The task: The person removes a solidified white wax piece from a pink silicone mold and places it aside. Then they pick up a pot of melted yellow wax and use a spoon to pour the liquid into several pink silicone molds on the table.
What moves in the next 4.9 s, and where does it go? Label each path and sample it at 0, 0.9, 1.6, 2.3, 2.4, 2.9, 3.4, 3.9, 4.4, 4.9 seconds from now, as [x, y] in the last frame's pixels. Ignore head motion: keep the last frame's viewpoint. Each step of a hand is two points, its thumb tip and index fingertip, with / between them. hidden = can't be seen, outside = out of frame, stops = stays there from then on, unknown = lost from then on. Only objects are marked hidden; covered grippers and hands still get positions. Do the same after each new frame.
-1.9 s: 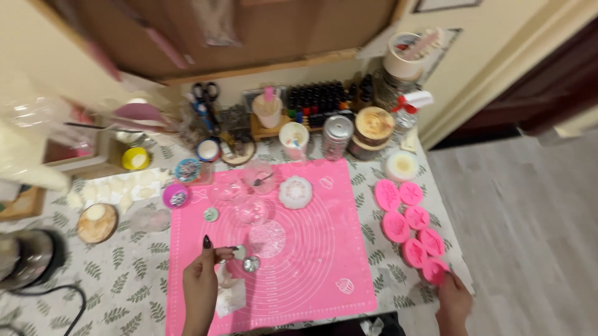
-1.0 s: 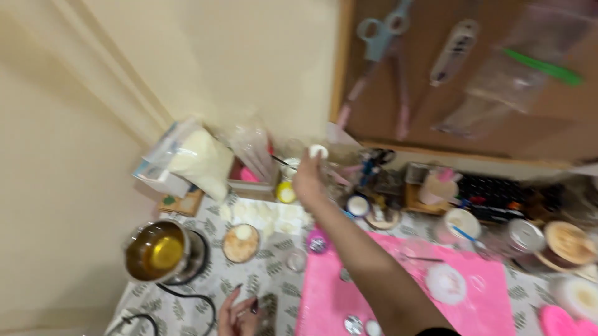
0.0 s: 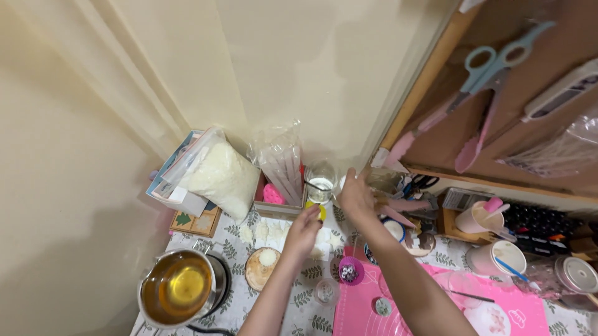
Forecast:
tall stack of white paper cups: hidden [348, 229] [344, 239] [367, 239] [364, 239] [363, 253] [376, 267] [364, 253] [345, 253] [321, 261]
short stack of white paper cups: [347, 185] [340, 205] [332, 211] [331, 213] [330, 212] [334, 213] [341, 222] [347, 213] stops
left hand: [317, 223]/[316, 206] [333, 206]/[342, 213] [323, 209]/[340, 212] [333, 209]/[341, 212] [330, 208]/[340, 210] [324, 209]/[342, 215] [331, 207]/[349, 213] [328, 212]/[357, 215] [324, 255]/[304, 198] [319, 258]/[290, 205]
right hand: [342, 195]/[351, 174] [341, 245]/[353, 224] [336, 257]/[356, 238] [369, 256]/[388, 245] [369, 256]/[385, 245] [379, 270]/[380, 261] [398, 282]/[381, 269] [390, 274]/[367, 264] [367, 272]/[363, 249] [316, 294]/[331, 239]

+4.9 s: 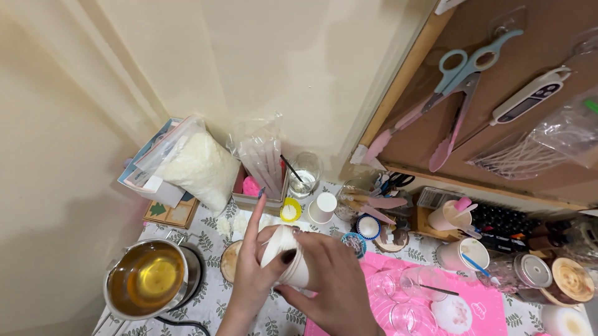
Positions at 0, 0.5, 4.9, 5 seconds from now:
tall stack of white paper cups: [289, 258] [289, 256] [311, 187] [311, 187]
left hand: [285, 255]/[261, 200] [286, 246]/[267, 207] outside outside
right hand: [282, 291]/[299, 236] [278, 284]/[300, 232] outside outside

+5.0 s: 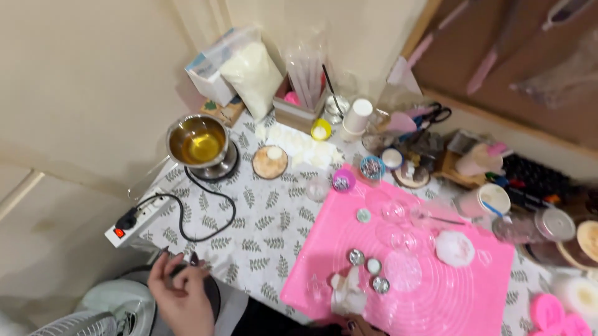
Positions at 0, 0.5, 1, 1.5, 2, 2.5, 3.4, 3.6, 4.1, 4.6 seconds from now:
white paper tissue: [348, 293] [350, 302] [276, 244] [233, 224] [233, 226] [240, 215] [238, 212] [234, 210] [230, 229] [286, 261]
left hand: [197, 269]/[166, 258] [245, 228]/[232, 209] [266, 229]/[272, 236] [232, 214]/[233, 225] [219, 215]/[230, 224] [239, 214]/[247, 220] [240, 215]/[252, 211] [236, 215]/[246, 213] [229, 239]/[239, 231] [204, 222]/[219, 197]
right hand: [352, 323]/[347, 315] [369, 303]/[371, 303] [292, 250]/[290, 246] [259, 219]/[260, 202] [277, 210]/[266, 205] [262, 216]/[259, 211] [263, 214]/[262, 209] [276, 207]/[262, 207] [256, 240]/[253, 238] [299, 274]/[300, 268]

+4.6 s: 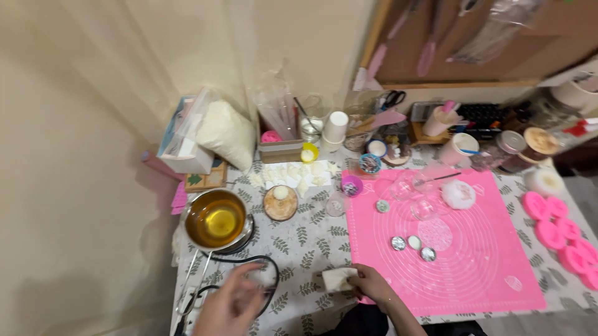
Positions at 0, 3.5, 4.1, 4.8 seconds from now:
steel wax melting pot: [216, 220] [456, 185] [549, 216] [545, 194]
metal spoon: [442, 177] outside outside outside
white paper tissue: [339, 279] [326, 241] stops
left hand: [261, 296]/[258, 264] [460, 247]/[462, 261] [551, 271]/[556, 289] [555, 244]/[561, 263]
right hand: [351, 281]/[346, 276] outside/[595, 221] outside outside

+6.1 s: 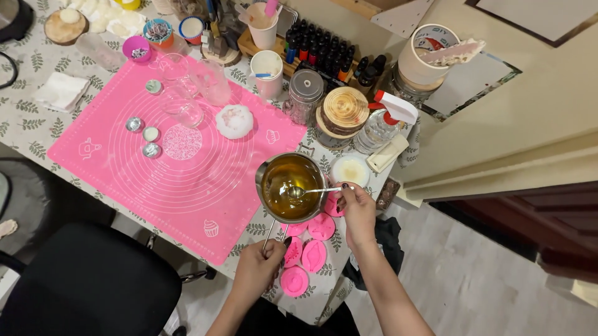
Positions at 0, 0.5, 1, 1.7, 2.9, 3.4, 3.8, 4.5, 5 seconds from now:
steel wax melting pot: [292, 188] [276, 186] [275, 186] [280, 187] [275, 186] [279, 185] [281, 186] [268, 188] [278, 185]
metal spoon: [318, 190] [339, 184] [339, 183] [314, 187] [337, 195] [325, 198] [310, 200] [333, 201] [313, 195]
left hand: [283, 246]/[280, 264] [276, 243]/[276, 256] [276, 241]/[275, 259] [279, 241]/[279, 258] [265, 239]/[259, 258] [264, 237]/[257, 253] [263, 238]/[257, 253] [253, 241]/[248, 256] [263, 238]/[256, 254]
right hand: [345, 189]/[338, 186] [367, 184]/[361, 182] [359, 190]/[354, 184] [336, 185]/[330, 180] [357, 207]/[353, 201] [349, 209]/[344, 202] [333, 208]/[328, 203] [350, 216]/[348, 208] [335, 202]/[331, 197]

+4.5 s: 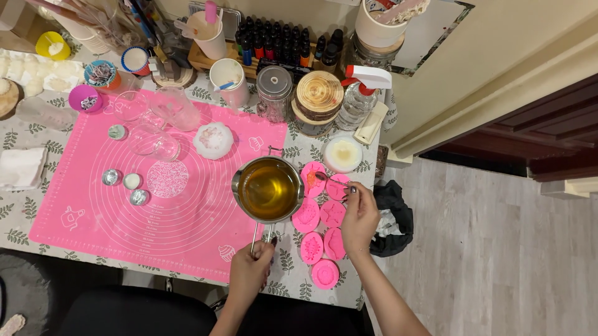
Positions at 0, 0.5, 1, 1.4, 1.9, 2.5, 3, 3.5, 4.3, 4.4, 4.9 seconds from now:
steel wax melting pot: [268, 189] [278, 184] [279, 183] [278, 184] [278, 180] [280, 179] [274, 183] [280, 182] stops
metal spoon: [335, 181] [314, 182] [325, 180] [341, 176] [330, 173] [323, 176] [336, 175] [310, 178] [339, 172] [337, 171] [313, 175]
left hand: [271, 245]/[271, 260] [280, 239]/[278, 256] [282, 237]/[279, 256] [282, 237]/[283, 254] [283, 234]/[275, 253] [284, 233]/[280, 251] [280, 235]/[278, 253] [283, 236]/[279, 254] stops
right hand: [355, 191]/[351, 184] [336, 182]/[331, 178] [348, 181]/[343, 178] [366, 181]/[361, 176] [353, 177]/[348, 173] [346, 175]/[341, 172] [357, 179]/[353, 174] [333, 176]/[329, 172] [361, 175]/[356, 171] [357, 176]/[353, 170] [335, 171]/[330, 169]

